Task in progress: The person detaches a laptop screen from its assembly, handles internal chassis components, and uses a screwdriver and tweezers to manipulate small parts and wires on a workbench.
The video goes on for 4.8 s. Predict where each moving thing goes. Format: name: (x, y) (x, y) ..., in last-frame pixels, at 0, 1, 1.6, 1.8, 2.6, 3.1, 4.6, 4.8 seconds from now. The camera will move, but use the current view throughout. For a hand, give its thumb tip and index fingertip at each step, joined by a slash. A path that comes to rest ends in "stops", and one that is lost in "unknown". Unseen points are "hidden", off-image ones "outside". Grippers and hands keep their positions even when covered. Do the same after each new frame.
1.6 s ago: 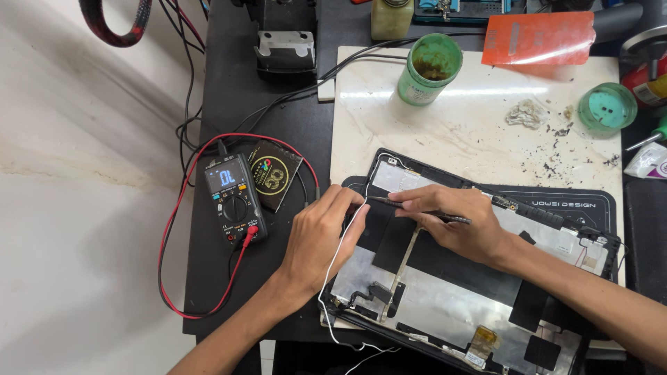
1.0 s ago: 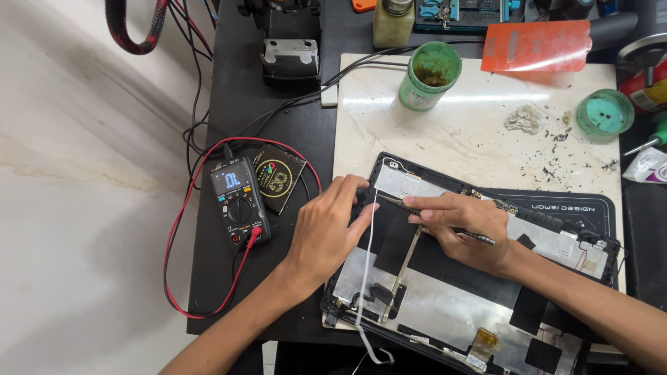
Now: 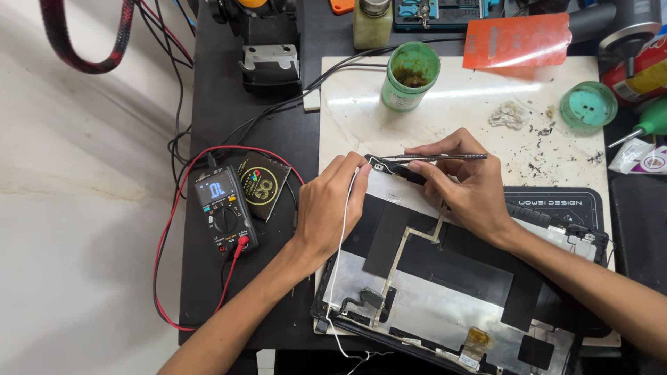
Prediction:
thin metal tool with patterned handle: (432, 157) (524, 172) (442, 247) (436, 259) (464, 269) (480, 275) hidden (541, 229)
thin white wire: (333, 281) (329, 286) (350, 291) (350, 287) (371, 272) (350, 288) (346, 264) (347, 266)
left hand: (368, 168)/(363, 168) (381, 196)/(370, 177) (372, 210)/(351, 211) (373, 209)/(353, 209) (360, 179)/(343, 186) (344, 304)/(368, 239) (389, 190)/(392, 176) (389, 190)/(391, 178)
right hand: (417, 166)/(422, 154) (518, 169)/(500, 184) (419, 263)/(429, 268) (412, 275)/(415, 277) outside (481, 293)/(488, 266) (509, 208)/(492, 187) (507, 228)/(508, 213)

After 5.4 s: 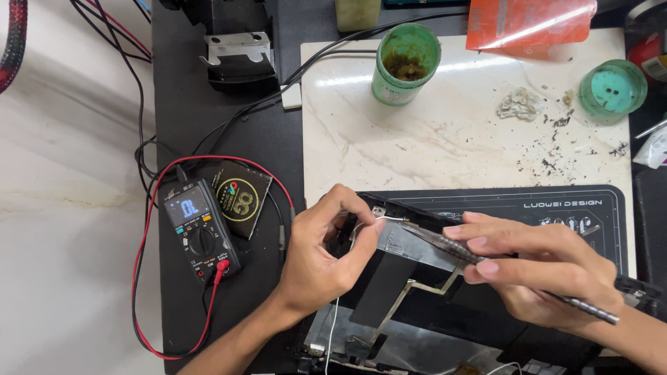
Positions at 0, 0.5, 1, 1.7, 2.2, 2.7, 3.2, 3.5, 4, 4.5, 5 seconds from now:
black laptop lid with silver foil: (459, 310) (454, 314) (462, 310) (472, 309) (549, 290) (597, 342) outside outside outside outside outside
thin metal tool with patterned handle: (505, 271) (492, 271) (497, 257) outside outside outside outside outside outside outside outside
thin white wire: (332, 328) (332, 329) (345, 326) (371, 315) (441, 334) (514, 372) outside outside outside outside outside
left hand: (379, 226)/(367, 227) (378, 229)/(366, 226) (382, 222)/(375, 198) (410, 196)/(409, 182) (496, 162)/(494, 150) (598, 198)/(600, 188) outside outside outside outside outside
right hand: (468, 258)/(484, 255) (455, 249)/(464, 253) (470, 244)/(474, 250) outside outside outside outside outside outside outside outside

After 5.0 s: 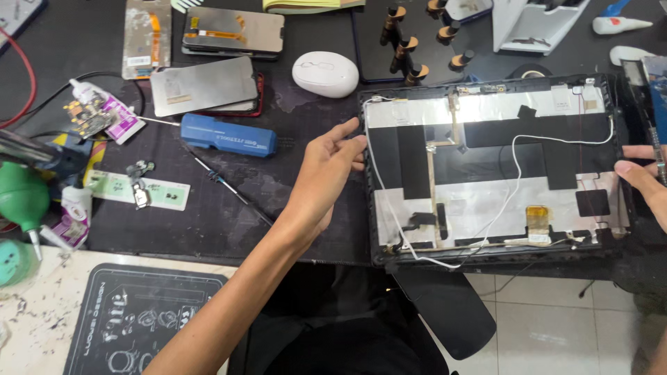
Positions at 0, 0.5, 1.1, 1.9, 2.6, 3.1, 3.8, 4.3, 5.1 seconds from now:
black laptop lid with silver foil: (492, 169) (403, 175) stops
thin metal tool with patterned handle: (658, 151) (502, 177) (199, 227) (156, 251) (152, 248) (155, 250) (154, 247) (95, 271) (80, 294)
left hand: (363, 140)/(359, 120) (351, 168)/(355, 137) (223, 263)/(239, 252) (168, 265)/(182, 253) (167, 264)/(183, 252) (165, 264)/(181, 251) (165, 262)/(179, 250) (114, 287)/(129, 270) (98, 304)/(111, 289)
right hand: (621, 165)/(627, 163) (532, 138)/(532, 131) (197, 265)/(193, 246) (89, 107)/(68, 63) (65, 44)/(115, 51) outside/(127, 42) (58, 79)/(111, 92) (91, 231)/(105, 220) (100, 194)/(130, 196)

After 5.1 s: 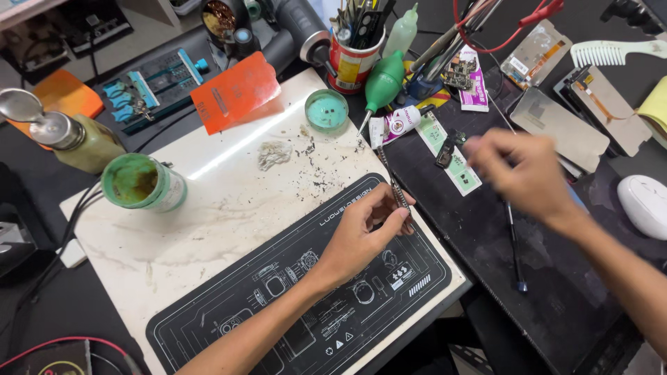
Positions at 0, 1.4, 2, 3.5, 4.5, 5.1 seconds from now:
thin metal tool with patterned handle: (396, 191) (348, 225) (346, 223) (346, 225) (349, 218) (349, 217)
left hand: (404, 211)/(411, 207) (353, 254)/(360, 238) (353, 253)/(359, 238) (353, 252)/(358, 236) (356, 246)/(359, 230) (358, 246)/(361, 229)
right hand: (472, 148)/(473, 164) (662, 36)/(583, 104) outside/(597, 109) outside/(576, 86) (556, 112)/(593, 77) (591, 102)/outside

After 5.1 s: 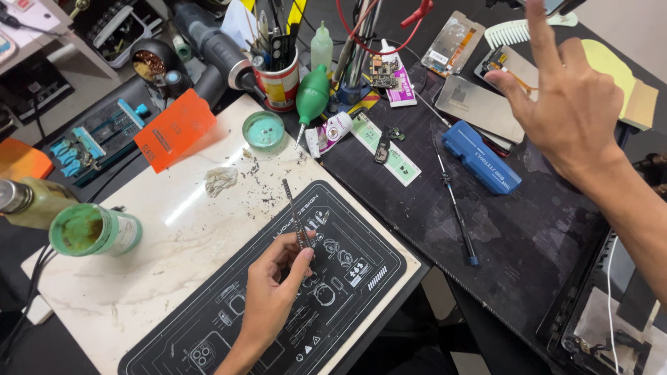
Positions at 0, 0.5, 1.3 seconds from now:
right hand: (486, 81)/outside (478, 87)/(528, 7) (480, 91)/(542, 8)

